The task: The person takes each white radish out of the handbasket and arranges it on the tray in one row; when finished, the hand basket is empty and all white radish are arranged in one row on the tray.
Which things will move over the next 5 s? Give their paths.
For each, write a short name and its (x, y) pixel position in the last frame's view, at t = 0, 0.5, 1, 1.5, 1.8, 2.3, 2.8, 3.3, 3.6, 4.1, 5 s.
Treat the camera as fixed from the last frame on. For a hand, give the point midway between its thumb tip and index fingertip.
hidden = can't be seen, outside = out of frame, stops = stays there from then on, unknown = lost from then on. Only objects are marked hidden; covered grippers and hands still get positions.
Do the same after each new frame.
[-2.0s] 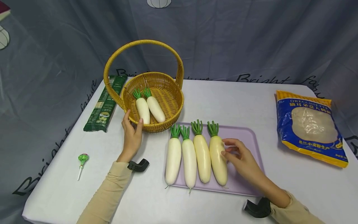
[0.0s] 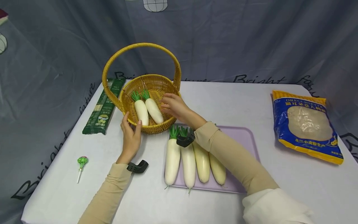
white radish with green top: (154, 111) (154, 111) (153, 110) (153, 110) (152, 110) (152, 110) (150, 107) (151, 101) (153, 98) (166, 99) (228, 123)
right hand: (165, 96) (159, 99) (158, 106) (158, 109) (156, 109) (154, 106) (152, 102) (156, 96) (159, 93) (173, 94) (237, 121)

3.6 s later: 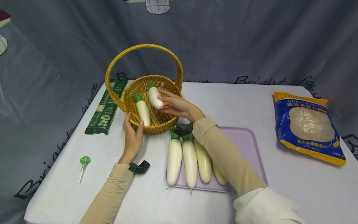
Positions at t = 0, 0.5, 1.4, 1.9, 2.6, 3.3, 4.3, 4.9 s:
white radish with green top: (155, 98) (168, 99) (230, 123) (235, 149) (236, 160) (235, 159) (234, 156) (234, 156)
right hand: (161, 93) (175, 94) (238, 122) (242, 149) (238, 161) (238, 155) (251, 144) (252, 139)

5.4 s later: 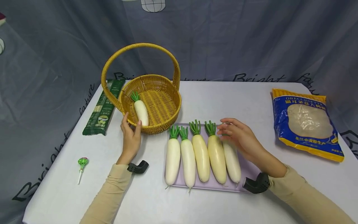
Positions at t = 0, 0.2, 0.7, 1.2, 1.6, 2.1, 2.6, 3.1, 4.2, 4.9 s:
white radish with green top: (142, 113) (142, 113) (142, 113) (142, 113) (142, 113) (142, 112) (141, 111) (142, 110) (143, 106) (161, 101)
right hand: (226, 124) (208, 117) (172, 94) (152, 93) (149, 101) (150, 107) (147, 110) (147, 110) (144, 105) (167, 100)

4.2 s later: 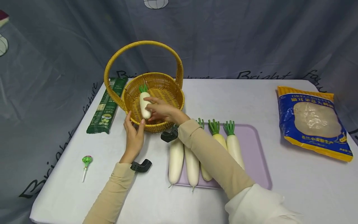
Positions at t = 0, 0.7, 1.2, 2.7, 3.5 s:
white radish with green top: (145, 105) (164, 100) (223, 118) (250, 161) (250, 161)
right hand: (147, 103) (170, 99) (229, 118) (256, 165) (262, 150)

